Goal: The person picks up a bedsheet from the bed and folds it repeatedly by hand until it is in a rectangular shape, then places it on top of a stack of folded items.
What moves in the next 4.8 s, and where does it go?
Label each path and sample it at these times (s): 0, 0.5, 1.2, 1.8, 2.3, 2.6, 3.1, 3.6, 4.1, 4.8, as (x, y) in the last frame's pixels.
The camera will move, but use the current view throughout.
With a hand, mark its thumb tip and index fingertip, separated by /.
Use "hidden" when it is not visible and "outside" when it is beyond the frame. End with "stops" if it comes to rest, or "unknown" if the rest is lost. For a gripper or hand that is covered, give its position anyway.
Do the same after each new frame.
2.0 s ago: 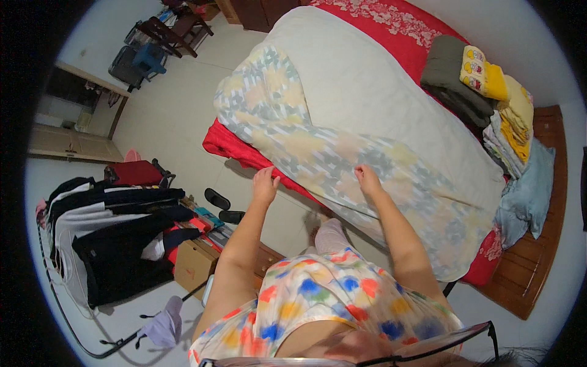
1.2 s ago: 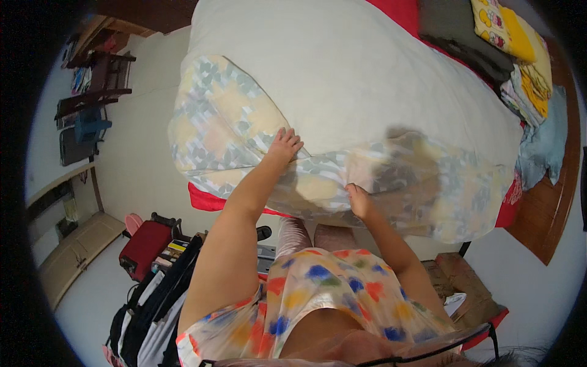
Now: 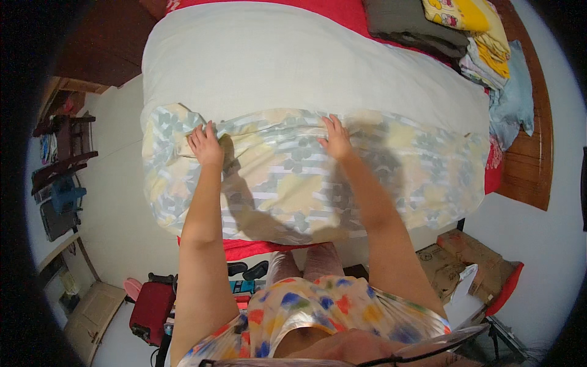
pastel patterned bedsheet with white underside: (307, 124) (299, 125) (253, 122) (250, 117) (233, 122) (245, 118) (260, 100) (254, 96) (253, 100) (255, 136)
left hand: (218, 137)/(211, 122) (252, 193)/(230, 168) (254, 189)/(238, 167) (165, 138)/(148, 130) (128, 158)/(123, 163) (170, 138)/(153, 133) (223, 116)/(207, 107) (218, 126)/(205, 115) (219, 125)/(205, 115) (214, 124)/(202, 120)
right hand: (324, 137)/(328, 120) (338, 165)/(347, 144) (283, 173)/(281, 158) (291, 173)/(293, 158) (289, 172)/(292, 159) (286, 170)/(290, 160) (274, 148)/(275, 146) (283, 27)/(292, 11) (271, 45)/(274, 33) (265, 111)/(268, 109)

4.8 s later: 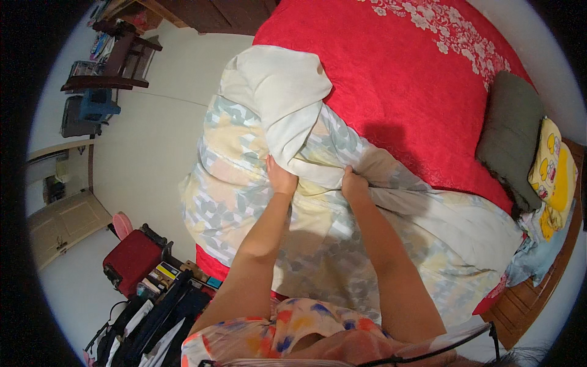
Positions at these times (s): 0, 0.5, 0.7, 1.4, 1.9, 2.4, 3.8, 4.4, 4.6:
pastel patterned bedsheet with white underside: (326, 197) (325, 189) (315, 190) (321, 201) (320, 259) (323, 242) (414, 286) (436, 284) (432, 277)
left hand: (292, 163)/(281, 149) (303, 105)/(286, 77) (240, 110)/(237, 99) (199, 126)/(206, 120) (165, 174)/(168, 167) (226, 230)/(210, 215) (424, 299)/(439, 289) (450, 295)/(455, 288) (429, 300)/(436, 297)
right hand: (346, 176)/(349, 173) (347, 174)/(349, 173) (347, 175)/(350, 173) (366, 182)/(370, 175) (377, 288)/(378, 280) (328, 285)/(330, 274) (402, 340)/(403, 336) (415, 336)/(415, 332) (429, 322)/(430, 318)

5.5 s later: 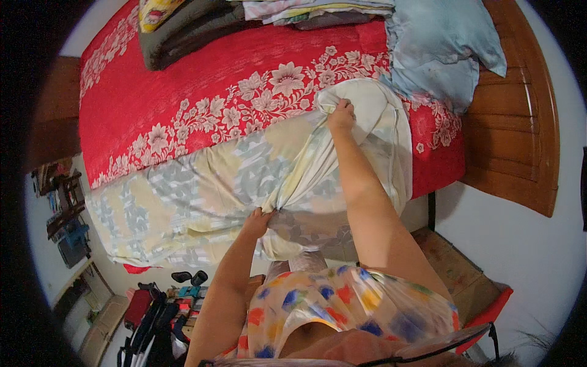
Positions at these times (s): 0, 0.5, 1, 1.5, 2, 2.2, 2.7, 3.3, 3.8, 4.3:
pastel patterned bedsheet with white underside: (261, 179) (267, 181) (255, 187) (247, 182) (244, 181) (251, 181) (249, 191) (200, 193) stops
left hand: (265, 223)/(274, 212) (268, 228)/(268, 222) (241, 228)/(237, 205) (222, 202)/(221, 193) (217, 219)/(213, 213) (216, 220)/(212, 212) (246, 247)/(241, 229) (209, 264)/(201, 254) (159, 283)/(153, 280) (150, 295)/(148, 292)
right hand: (329, 113)/(346, 99) (400, 188)/(407, 181) (387, 206)/(399, 207) (355, 199)/(357, 169) (343, 207)/(341, 184) (361, 190)/(359, 179) (378, 217)/(377, 209) (319, 211)/(315, 200) (229, 246)/(223, 236) (169, 250)/(164, 242)

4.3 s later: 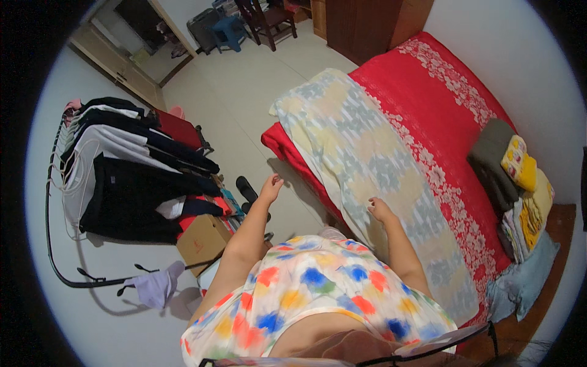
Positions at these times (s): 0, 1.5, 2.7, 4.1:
pastel patterned bedsheet with white underside: (381, 179) (347, 135) (381, 168) (395, 222)
left hand: (281, 181)/(276, 175) (290, 105)/(281, 114) (331, 145)/(351, 139) (336, 177)/(343, 175)
right hand: (367, 210)/(369, 201) (325, 146)/(337, 146) (359, 134)/(369, 129) (373, 223)/(388, 226)

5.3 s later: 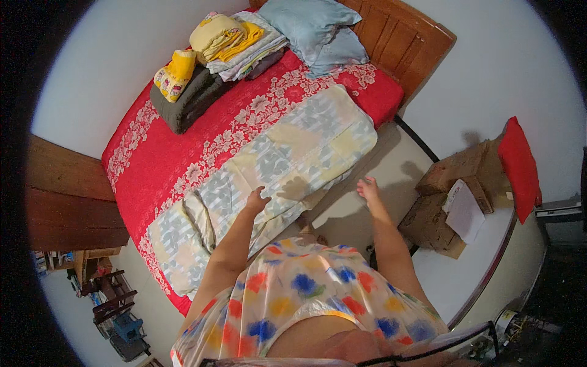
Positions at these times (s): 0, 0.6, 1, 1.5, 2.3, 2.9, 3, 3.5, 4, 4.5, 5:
pastel patterned bedsheet with white underside: (261, 179) (261, 179) (292, 157) (287, 160) (252, 197) (244, 197) (238, 200) (218, 219) (219, 216) (233, 218) (217, 225)
left hand: (271, 199)/(264, 187) (305, 147)/(298, 136) (317, 162)/(307, 156) (324, 160)/(317, 158) (273, 169)/(272, 167) (268, 175)/(262, 173) (270, 163)/(266, 163) (241, 212)/(234, 209) (233, 216)/(218, 216) (270, 235)/(260, 226) (213, 271)/(204, 274)
right hand: (359, 180)/(364, 177) (369, 132)/(376, 129) (349, 127)/(359, 115) (347, 132)/(351, 129) (305, 144)/(304, 125) (306, 160)/(303, 159) (288, 180)/(284, 180) (254, 214)/(238, 207) (240, 186)/(225, 175) unknown

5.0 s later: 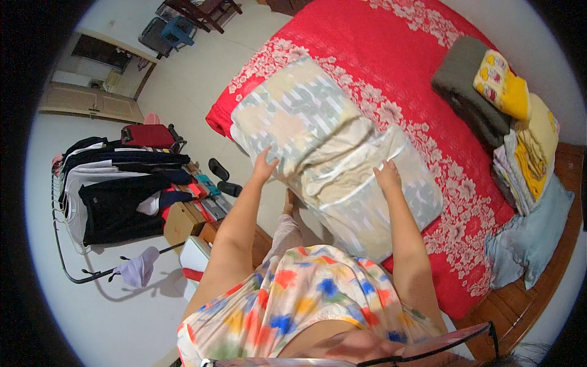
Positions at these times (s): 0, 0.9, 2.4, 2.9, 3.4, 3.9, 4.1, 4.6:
pastel patterned bedsheet with white underside: (335, 161) (321, 135) (396, 212) (393, 216) (388, 214) stops
left hand: (277, 163)/(271, 149) (275, 104)/(271, 94) (398, 256)/(409, 244) (368, 175)/(371, 146) (381, 184)/(382, 159) (370, 178)/(373, 154) (345, 178)/(338, 156) (353, 176)/(345, 161)
right hand: (375, 171)/(385, 160) (302, 139)/(318, 133) (413, 240)/(433, 236) (430, 239)/(447, 244) (422, 236)/(437, 243) (420, 234)/(433, 239) (422, 236)/(428, 240) (423, 240)/(414, 239)

